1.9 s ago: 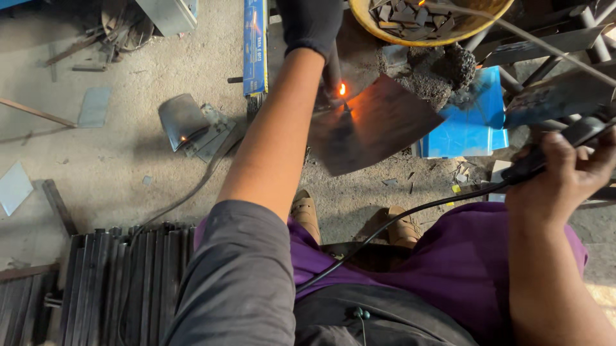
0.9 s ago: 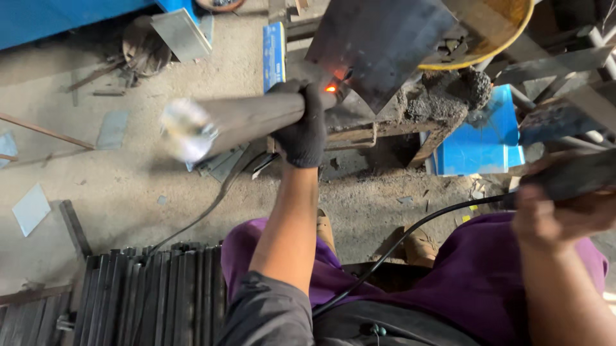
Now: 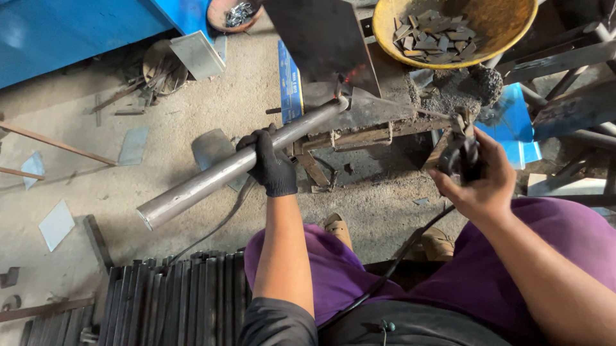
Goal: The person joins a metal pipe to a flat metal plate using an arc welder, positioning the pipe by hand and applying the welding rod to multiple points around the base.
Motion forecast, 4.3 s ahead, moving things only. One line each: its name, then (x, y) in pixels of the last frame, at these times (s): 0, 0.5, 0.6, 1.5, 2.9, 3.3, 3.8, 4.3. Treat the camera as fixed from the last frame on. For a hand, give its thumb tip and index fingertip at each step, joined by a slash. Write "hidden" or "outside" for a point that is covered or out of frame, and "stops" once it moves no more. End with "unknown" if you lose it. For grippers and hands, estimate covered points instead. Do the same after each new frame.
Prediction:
welding electrode holder with rod and cable: (464, 152) (438, 137) (435, 138) (428, 137) stops
left hand: (263, 135)/(256, 138) (255, 141)/(247, 143) (254, 143)/(246, 145) (256, 141)/(251, 141) (255, 140)/(249, 141) (256, 141)/(247, 141) (259, 140)/(255, 138) (258, 140)/(250, 141)
right hand: (433, 174)/(469, 132) (410, 161)/(445, 118) (408, 161)/(442, 118) (403, 162)/(436, 121) stops

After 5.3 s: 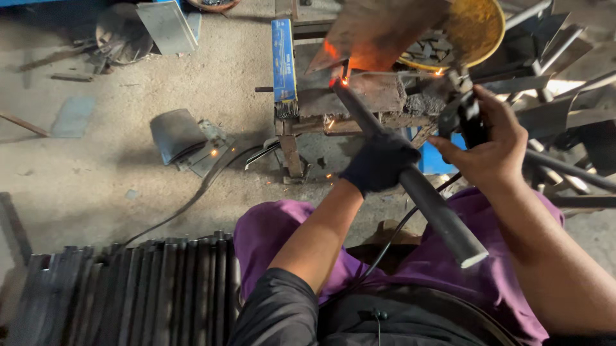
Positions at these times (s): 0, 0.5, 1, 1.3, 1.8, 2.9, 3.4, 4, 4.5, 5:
metal pipe with welded plate: (359, 111) (374, 112) (374, 112) (380, 108) (381, 109) (383, 108) (382, 108) (383, 107) (370, 112) (351, 108)
welding electrode holder with rod and cable: (465, 111) (406, 107) (407, 107) (408, 106) (412, 107) (413, 109) (419, 109) (423, 106) (555, 103) (600, 268)
left hand: (408, 168)/(415, 160) (430, 172)/(436, 167) (439, 164)/(451, 151) (439, 166)/(451, 155) (444, 160)/(455, 146) (437, 167)/(440, 160) (434, 165)/(444, 158) (437, 161)/(443, 159) (421, 175)/(427, 165) (380, 153)/(378, 145)
right hand: (432, 139)/(474, 93) (392, 140)/(412, 88) (392, 137)/(414, 86) (394, 136)/(415, 86) (399, 138)/(419, 89) (400, 143)/(422, 93) (401, 140)/(427, 92) (403, 138)/(430, 88) (529, 126)/(562, 93) (591, 247)/(572, 242)

